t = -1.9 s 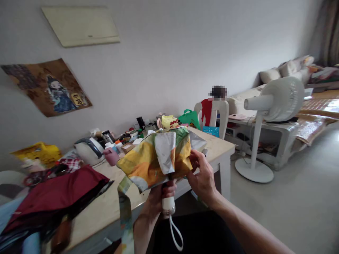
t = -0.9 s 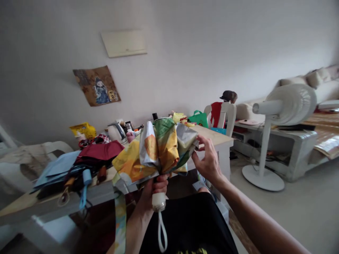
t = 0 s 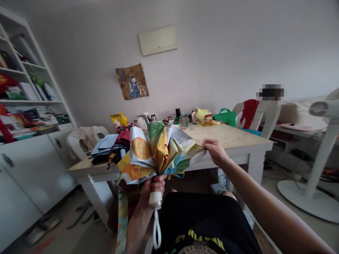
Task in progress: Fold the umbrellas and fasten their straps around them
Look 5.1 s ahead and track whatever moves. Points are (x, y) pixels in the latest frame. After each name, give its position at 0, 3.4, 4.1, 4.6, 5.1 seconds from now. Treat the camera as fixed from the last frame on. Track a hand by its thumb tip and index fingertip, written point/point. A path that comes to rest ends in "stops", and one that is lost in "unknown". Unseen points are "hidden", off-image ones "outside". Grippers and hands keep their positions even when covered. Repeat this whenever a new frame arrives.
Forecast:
yellow and green patterned folding umbrella: (158, 155) (158, 172) (153, 160) (156, 167) (159, 173)
right hand: (206, 146)/(206, 148) (185, 157)/(183, 165) (183, 164)/(183, 155) (180, 168)/(184, 169) (194, 167)/(188, 159)

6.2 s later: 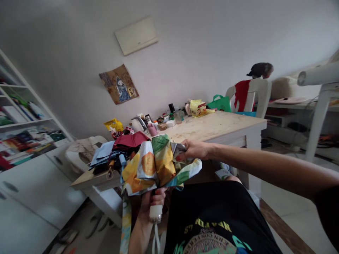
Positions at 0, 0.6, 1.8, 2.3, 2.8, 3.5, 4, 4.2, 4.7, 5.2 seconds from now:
yellow and green patterned folding umbrella: (157, 168) (156, 169) (149, 188) (147, 188) (152, 178) (146, 167) stops
right hand: (177, 163)/(179, 160) (181, 166)/(176, 164) (190, 240)/(194, 234) (179, 202)/(169, 207) (187, 154)/(191, 158) (176, 163)/(179, 169) (180, 159)/(182, 166) (180, 157)/(182, 161) (184, 156)/(192, 162) (183, 170)/(189, 176)

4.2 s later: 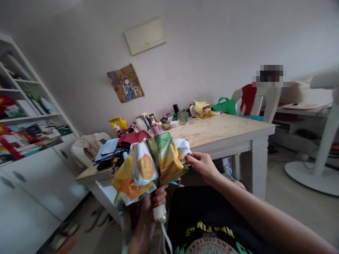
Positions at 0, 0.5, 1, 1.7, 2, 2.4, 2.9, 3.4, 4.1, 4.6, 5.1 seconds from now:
left hand: (157, 188)/(154, 195) (156, 185)/(152, 191) (156, 184)/(151, 189) (154, 195)/(147, 199) (152, 197)/(146, 199) (156, 189)/(150, 196) (155, 184)/(150, 190) (156, 187)/(152, 194) (155, 186)/(153, 193) (160, 183)/(157, 191) (158, 181)/(155, 189)
right hand: (186, 158)/(186, 162) (190, 157)/(197, 164) (188, 171)/(194, 178) (193, 166)/(190, 164) (203, 168)/(202, 170) (191, 162)/(190, 162) (199, 155)/(206, 163) (186, 155)/(187, 156) (191, 156)/(195, 159) (188, 161)/(190, 164) (187, 175)/(185, 167)

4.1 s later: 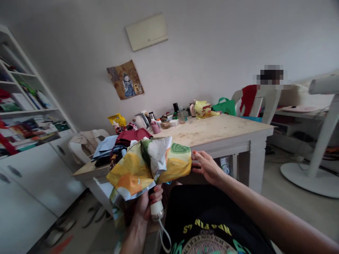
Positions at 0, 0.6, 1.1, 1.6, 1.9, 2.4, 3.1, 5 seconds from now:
left hand: (153, 184)/(151, 191) (158, 182)/(155, 189) (157, 179)/(153, 188) (160, 179)/(156, 187) (159, 179)/(156, 187) unknown
right hand: (190, 155)/(194, 158) (186, 160)/(188, 163) (186, 174)/(183, 166) (182, 166)/(183, 165) (182, 171)/(182, 176) (185, 167)/(185, 170) (186, 163)/(189, 167) (190, 184)/(185, 167)

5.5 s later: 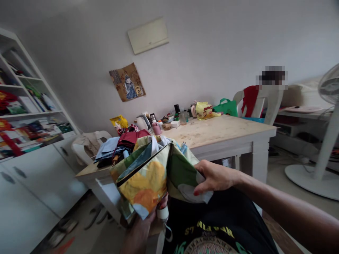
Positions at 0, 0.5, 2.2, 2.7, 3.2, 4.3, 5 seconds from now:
yellow and green patterned folding umbrella: (160, 176) (159, 173) (157, 179) (159, 176) (161, 171) (155, 165) (157, 170)
right hand: (196, 197)/(193, 183) (197, 182)/(199, 176) (190, 212)/(181, 172) (206, 194)/(205, 191) (196, 187)/(189, 181) (202, 147)/(203, 148) (194, 159)/(194, 159)

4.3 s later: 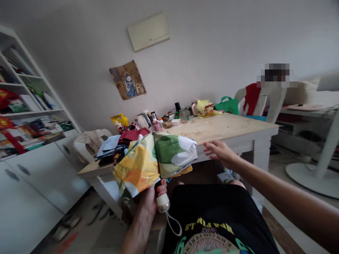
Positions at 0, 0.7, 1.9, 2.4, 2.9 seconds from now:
yellow and green patterned folding umbrella: (155, 164) (157, 169) (160, 168) (161, 168) (158, 166)
right hand: (202, 146)/(203, 146) (195, 157)/(194, 158) (184, 174)/(183, 166) (184, 167)/(184, 163) (188, 158)/(188, 166)

